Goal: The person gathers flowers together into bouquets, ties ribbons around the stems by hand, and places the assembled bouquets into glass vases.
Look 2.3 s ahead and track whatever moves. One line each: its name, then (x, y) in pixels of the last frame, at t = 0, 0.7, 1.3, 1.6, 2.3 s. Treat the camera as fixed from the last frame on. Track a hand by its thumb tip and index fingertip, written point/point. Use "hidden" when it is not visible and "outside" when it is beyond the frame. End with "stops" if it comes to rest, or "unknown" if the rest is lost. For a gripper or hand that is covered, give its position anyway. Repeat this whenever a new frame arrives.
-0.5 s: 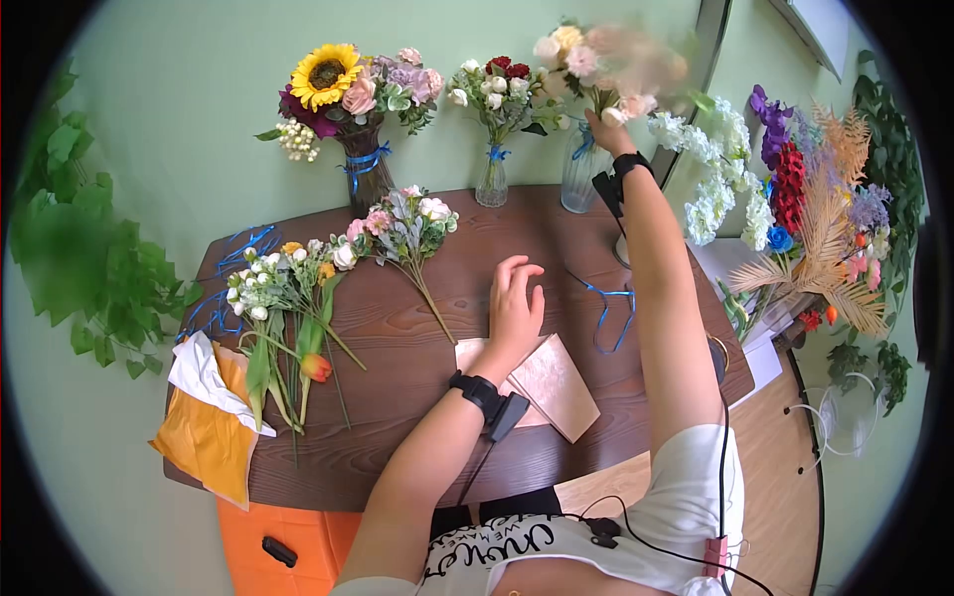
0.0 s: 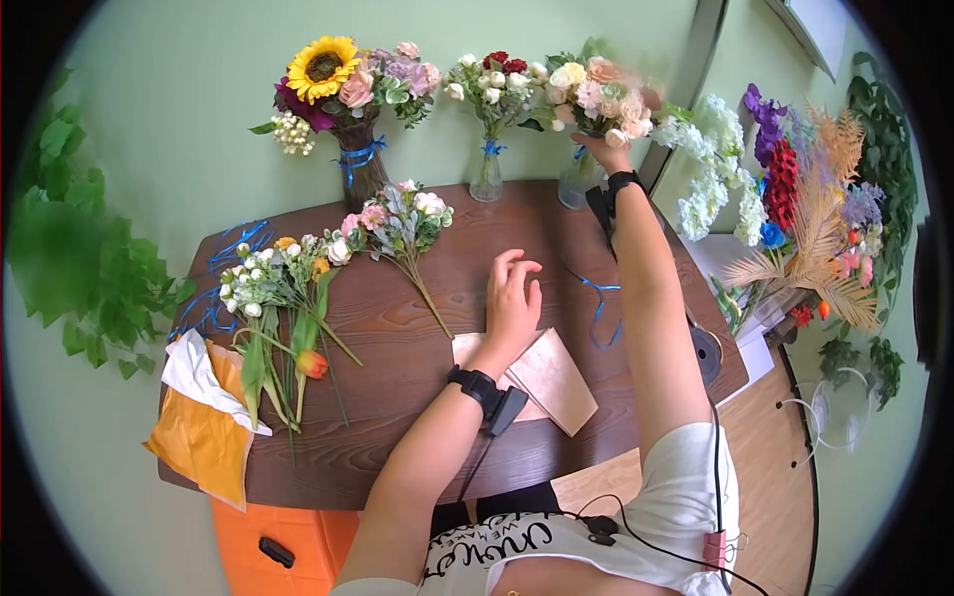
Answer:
left hand: (534, 283)/(536, 270) (513, 275)/(513, 258) (462, 354)/(462, 328) (462, 355)/(460, 327) (243, 522)/(229, 513)
right hand: (574, 136)/(596, 126) (511, 260)/(501, 250) (484, 329)/(478, 324) stops

